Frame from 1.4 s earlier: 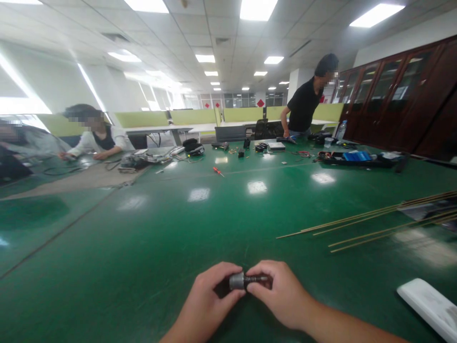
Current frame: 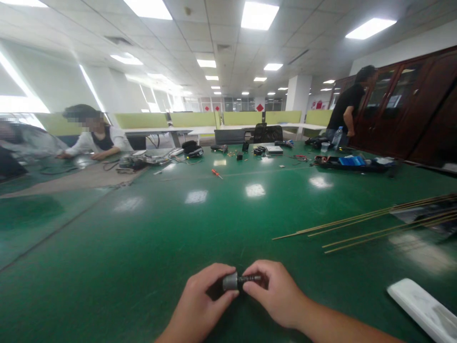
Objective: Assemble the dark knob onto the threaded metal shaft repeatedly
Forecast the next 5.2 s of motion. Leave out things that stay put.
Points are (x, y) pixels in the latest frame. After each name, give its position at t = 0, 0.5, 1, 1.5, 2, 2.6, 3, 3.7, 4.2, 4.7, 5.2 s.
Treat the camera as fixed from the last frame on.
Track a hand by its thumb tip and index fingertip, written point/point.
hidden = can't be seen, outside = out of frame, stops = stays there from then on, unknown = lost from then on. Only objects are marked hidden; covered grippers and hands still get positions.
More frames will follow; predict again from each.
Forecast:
dark gray cylindrical knob: (230, 282) (229, 282) (228, 282) (227, 281) (226, 280) (225, 281) (225, 280) (222, 279) stops
threaded metal shaft: (249, 279) (248, 278) (248, 278) (246, 277) (246, 276) (245, 275) (244, 276) (243, 275) stops
left hand: (234, 289)/(236, 274) (232, 289)/(235, 274) (231, 288)/(234, 273) (230, 288)/(233, 273) (229, 287)/(232, 273) (229, 286)/(231, 273) (229, 285)/(231, 272) (225, 286)/(228, 271) stops

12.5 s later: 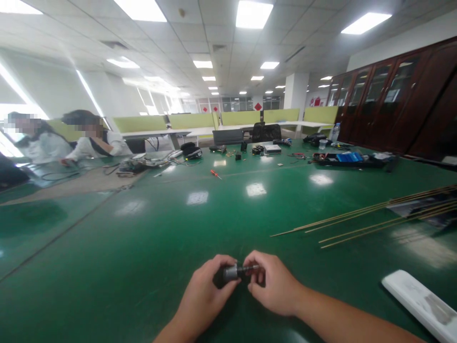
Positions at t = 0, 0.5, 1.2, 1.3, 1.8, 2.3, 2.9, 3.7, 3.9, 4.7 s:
right hand: (253, 287)/(244, 274) (250, 285)/(244, 274) (246, 284)/(248, 280) stops

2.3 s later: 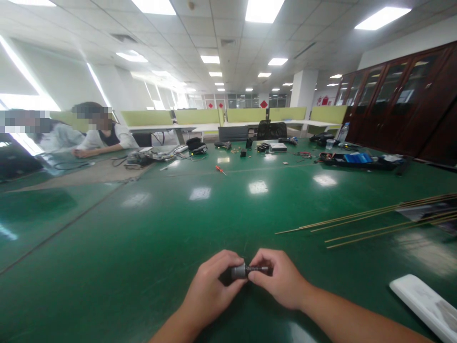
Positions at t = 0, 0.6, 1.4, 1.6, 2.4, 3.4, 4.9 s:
threaded metal shaft: (257, 270) (256, 268) (255, 268) (254, 268) (253, 267) (253, 265) (250, 263)
left hand: (241, 276)/(244, 267) (239, 276)/(242, 266) (238, 276)/(242, 266) (239, 275)/(242, 266) (238, 275)/(240, 265) (238, 272)/(239, 263) (236, 271)/(237, 261)

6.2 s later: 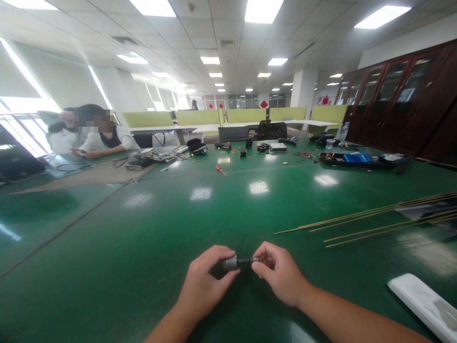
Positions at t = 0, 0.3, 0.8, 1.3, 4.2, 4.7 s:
right hand: (253, 265)/(255, 264) (253, 265)/(255, 264) (254, 264)/(256, 264) (255, 262)/(257, 263) (249, 264)/(238, 280) (248, 269)/(237, 283)

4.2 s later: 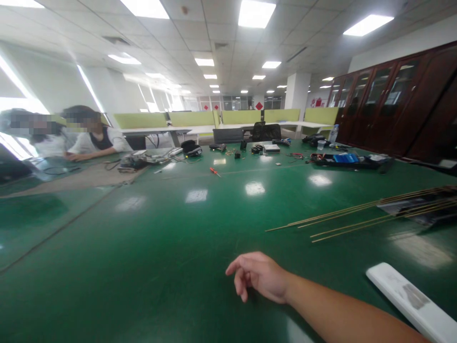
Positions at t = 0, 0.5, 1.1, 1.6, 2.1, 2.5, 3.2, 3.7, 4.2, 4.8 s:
dark gray cylindrical knob: hidden hidden (198, 261) (226, 271) (228, 269) (230, 269) (230, 269) (229, 267) stops
threaded metal shaft: hidden hidden (208, 258) (244, 270) (247, 266) (247, 267) (247, 266) stops
right hand: (238, 260)/(228, 276) (237, 265)/(227, 280) (236, 279)/(234, 265) (242, 281)/(235, 258) (243, 279)/(237, 268) (241, 276)/(239, 272) (239, 273)/(239, 272) (240, 272)/(241, 271) stops

